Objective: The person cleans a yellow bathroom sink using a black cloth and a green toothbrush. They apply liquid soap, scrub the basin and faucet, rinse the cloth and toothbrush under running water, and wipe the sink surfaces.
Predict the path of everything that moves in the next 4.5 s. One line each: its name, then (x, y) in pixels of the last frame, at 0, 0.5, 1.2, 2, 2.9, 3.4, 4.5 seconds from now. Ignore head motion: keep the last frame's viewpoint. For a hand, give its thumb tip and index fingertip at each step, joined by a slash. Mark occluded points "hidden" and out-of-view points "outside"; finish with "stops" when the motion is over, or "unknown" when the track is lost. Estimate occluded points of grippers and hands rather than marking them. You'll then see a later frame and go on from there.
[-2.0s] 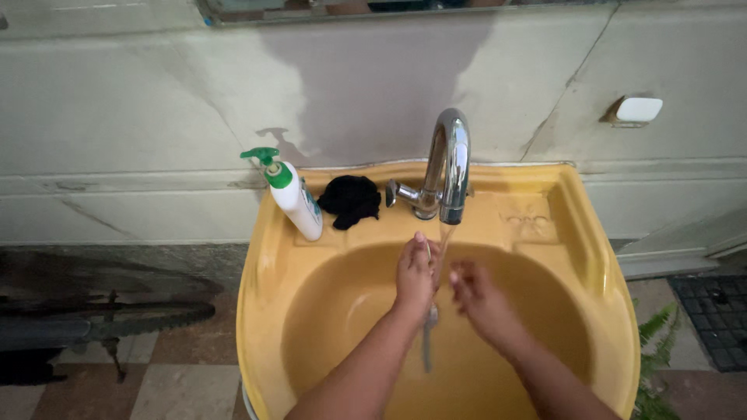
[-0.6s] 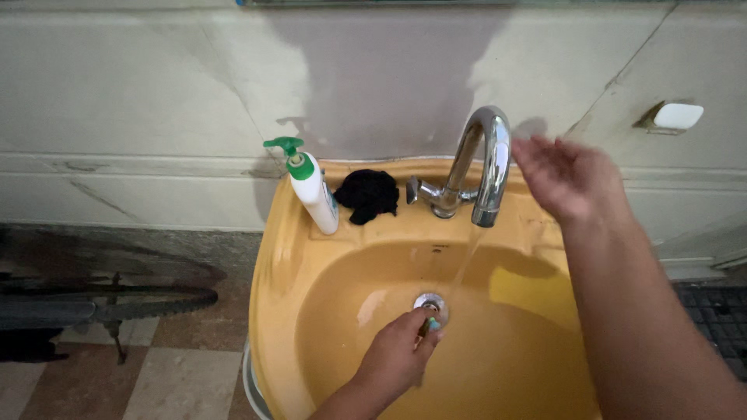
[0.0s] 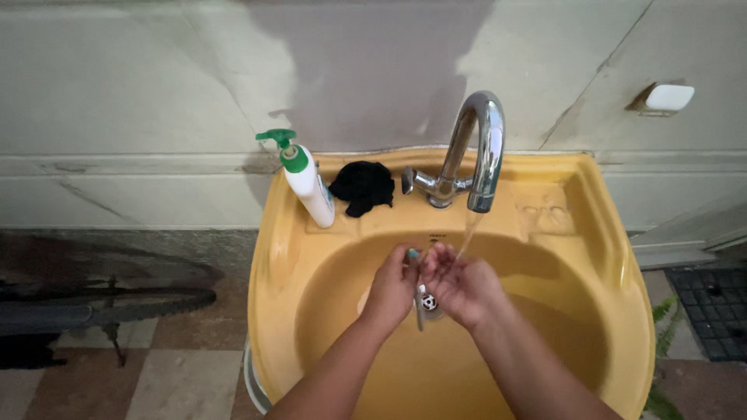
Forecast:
green toothbrush: (417, 292) (459, 319) (419, 311) (462, 314) (436, 318) (458, 322) (472, 310)
left hand: (417, 260)/(417, 248) (477, 290)/(472, 282) (417, 275)/(413, 268) (477, 283)/(468, 274) (437, 285)/(432, 278) (465, 290)/(458, 282) (441, 281)/(441, 282)
right hand: (455, 254)/(442, 249) (545, 167)/(521, 161) (448, 263)/(437, 262) (595, 104)/(564, 104) (495, 242)/(487, 235) (500, 148)/(489, 141) (501, 330)/(500, 311)

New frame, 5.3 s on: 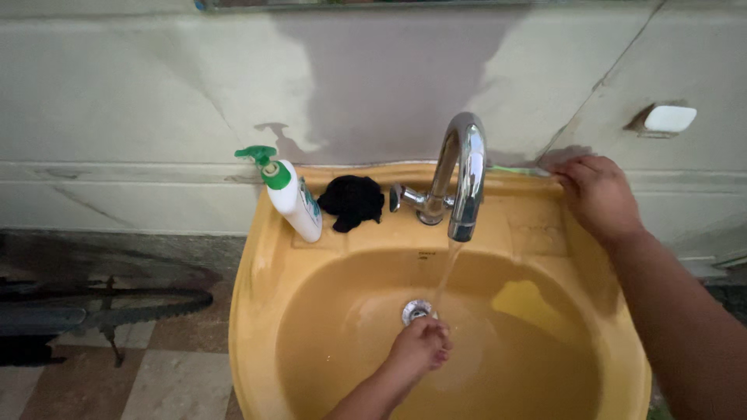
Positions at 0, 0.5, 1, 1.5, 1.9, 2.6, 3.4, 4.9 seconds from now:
black cloth: (351, 201) (351, 201) (351, 201) (351, 201) (351, 201) (351, 201) (370, 237) (391, 353)
left hand: (443, 332)/(445, 330) (432, 345)/(436, 337) (430, 338)/(433, 332) (401, 302)/(420, 311) (403, 316)/(406, 301) (418, 234)/(396, 200) (380, 252)/(383, 233) (393, 372)/(397, 343)
right hand: (559, 176)/(553, 164) (544, 174)/(538, 172) (539, 182)/(544, 178) (445, 277)/(436, 276) (529, 233)/(541, 210) (501, 219)/(529, 195) (511, 264)/(525, 230) (441, 315)/(437, 280)

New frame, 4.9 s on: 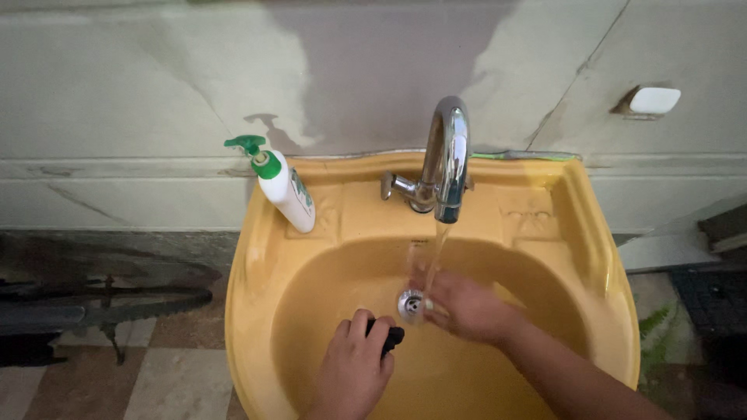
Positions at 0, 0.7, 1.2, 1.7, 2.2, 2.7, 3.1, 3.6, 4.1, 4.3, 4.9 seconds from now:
black cloth: (384, 335) (367, 338) (384, 310) (482, 339) (493, 342) (488, 352) (423, 336) (385, 351) (376, 350) (383, 341) (384, 346)
left hand: (386, 354)/(390, 325) (372, 359)/(373, 329) (399, 326)/(384, 293) (386, 199)/(352, 176) (385, 224)/(368, 195) (404, 213)/(385, 186) (408, 310)/(411, 304) (392, 361)/(391, 341) (386, 363)/(385, 341) (390, 354)/(389, 332) (392, 358)/(393, 333)
right hand: (434, 299)/(431, 265) (437, 268)/(429, 265) (443, 265)/(416, 269) (496, 313)/(477, 313) (505, 314)/(489, 314) (495, 318)/(479, 319) (447, 331)/(434, 320) (506, 200)/(543, 179) (510, 219)/(524, 189) (455, 249)/(454, 215) (469, 318)/(441, 291)

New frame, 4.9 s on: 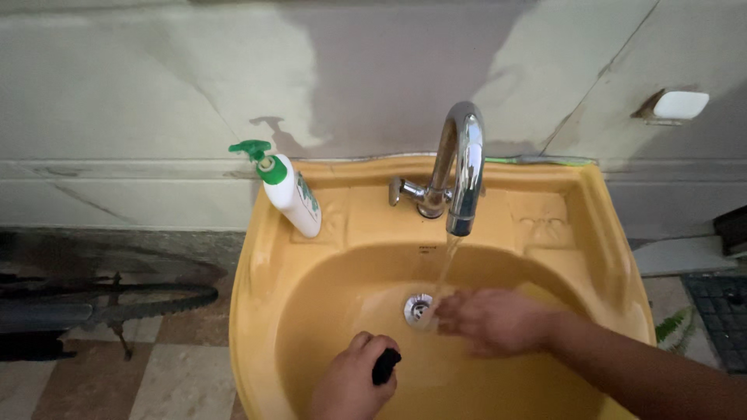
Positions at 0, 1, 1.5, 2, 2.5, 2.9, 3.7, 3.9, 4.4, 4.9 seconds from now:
black cloth: (384, 365) (402, 378) (396, 382) (390, 383) (392, 386) (397, 378) (446, 293) (419, 317) (428, 275) (451, 284)
left hand: (392, 376)/(393, 350) (406, 394)/(409, 364) (398, 398)/(403, 366) (394, 395)/(398, 366) (387, 406)/(388, 380) (395, 390)/(400, 370) (455, 290)/(454, 280) (420, 275)/(418, 261) (427, 280)/(432, 258) (442, 286)/(440, 268)
right hand: (471, 334)/(442, 306) (440, 275)/(441, 241) (400, 253)/(389, 225) (414, 317)/(395, 273) (426, 266)/(417, 278) (425, 235)/(405, 227) (462, 270)/(437, 272) (432, 292)/(413, 285) (439, 284)/(411, 280) (452, 274)/(424, 270)

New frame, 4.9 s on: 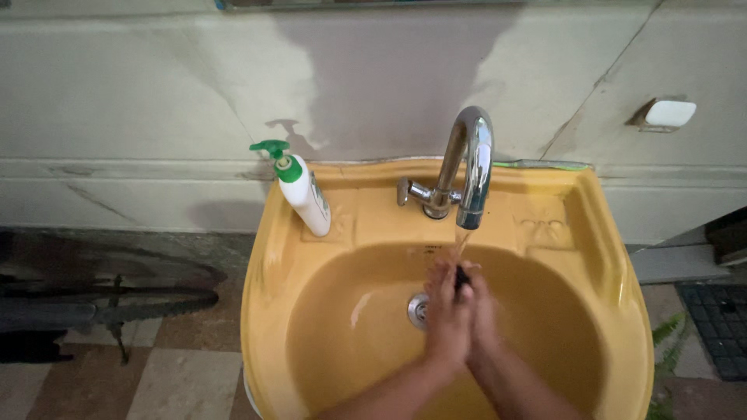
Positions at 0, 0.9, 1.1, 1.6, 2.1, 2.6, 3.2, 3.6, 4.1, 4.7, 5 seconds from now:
black cloth: (461, 281) (456, 290) (425, 305) (460, 279) (459, 280) (456, 307) (491, 332) (514, 322) (569, 291) (563, 345) (555, 346)
left hand: (452, 282)/(450, 266) (468, 296)/(450, 275) (416, 255)/(418, 270) (440, 256)/(443, 266) (449, 262)/(446, 271) (413, 246)/(429, 248) (454, 271)/(447, 273) (405, 202)/(410, 176) (421, 247)/(434, 263) (411, 209)/(401, 218) (417, 163)/(423, 180)
right hand: (463, 271)/(434, 268) (465, 258)/(443, 273) (435, 281)/(426, 295) (448, 266)/(435, 277) (460, 255)/(433, 258) (449, 288)/(445, 293) (503, 302)/(483, 307) (521, 296)/(503, 299) (560, 284)/(581, 273) (555, 334)/(573, 322) (548, 338)/(563, 325)

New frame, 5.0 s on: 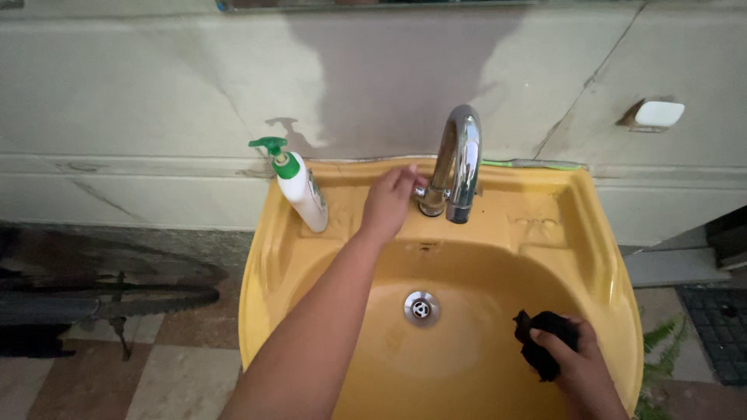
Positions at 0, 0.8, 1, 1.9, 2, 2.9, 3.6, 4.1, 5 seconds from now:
black cloth: (546, 341) (562, 358) (565, 357) (648, 351) (650, 352) (603, 359) stops
left hand: (413, 160)/(419, 177) (460, 264)/(475, 269) (507, 199)/(519, 202) (423, 287)/(439, 295) (430, 289)/(444, 297) (420, 288)/(437, 295) (402, 268)/(426, 266) (513, 208)/(516, 202) (489, 229)/(496, 246)
right hand: (541, 334)/(556, 323) (548, 352)/(559, 341) (549, 353)/(558, 341) (616, 359)/(645, 326) (641, 371)/(678, 338) (699, 359)/(702, 354) (459, 282)/(444, 279) (560, 241)/(542, 225) (526, 267)/(512, 251)

